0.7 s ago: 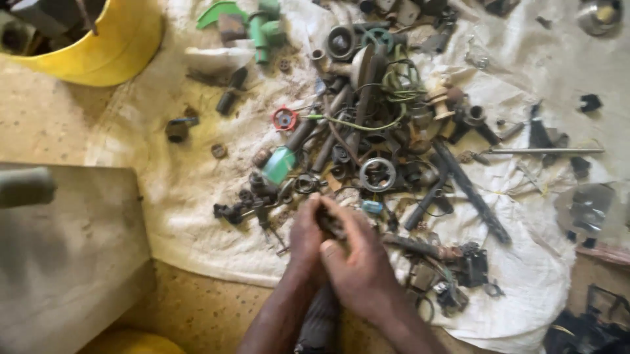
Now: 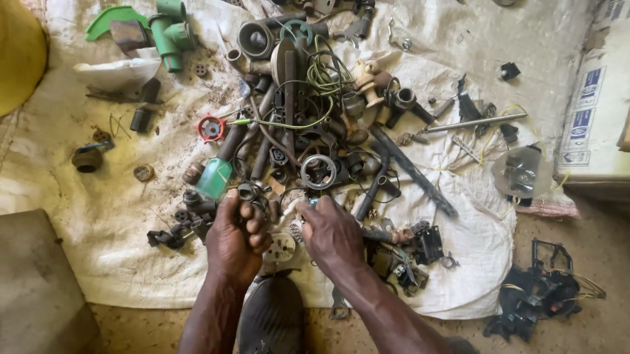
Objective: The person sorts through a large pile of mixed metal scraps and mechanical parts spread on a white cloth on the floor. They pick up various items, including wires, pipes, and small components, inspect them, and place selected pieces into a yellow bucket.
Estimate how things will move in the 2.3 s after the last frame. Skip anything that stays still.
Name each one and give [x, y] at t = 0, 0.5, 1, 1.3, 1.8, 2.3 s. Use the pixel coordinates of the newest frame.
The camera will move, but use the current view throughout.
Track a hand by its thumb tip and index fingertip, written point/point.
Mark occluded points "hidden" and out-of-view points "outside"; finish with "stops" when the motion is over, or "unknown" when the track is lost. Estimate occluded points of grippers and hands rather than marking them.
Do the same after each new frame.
small white plastic electrical socket piece: hidden [306, 221] [317, 233] [316, 244] [314, 252] [322, 265]
left hand: [232, 189]/[245, 211] [285, 197]/[291, 224] [317, 214]/[316, 237] [314, 214]/[318, 252] [316, 205]/[324, 263] [323, 240]/[328, 279]
right hand: [312, 226]/[302, 210] [318, 228]/[324, 212] [317, 231]/[323, 214] [326, 231]/[324, 222] [331, 237]/[324, 231] [337, 248]/[327, 246]

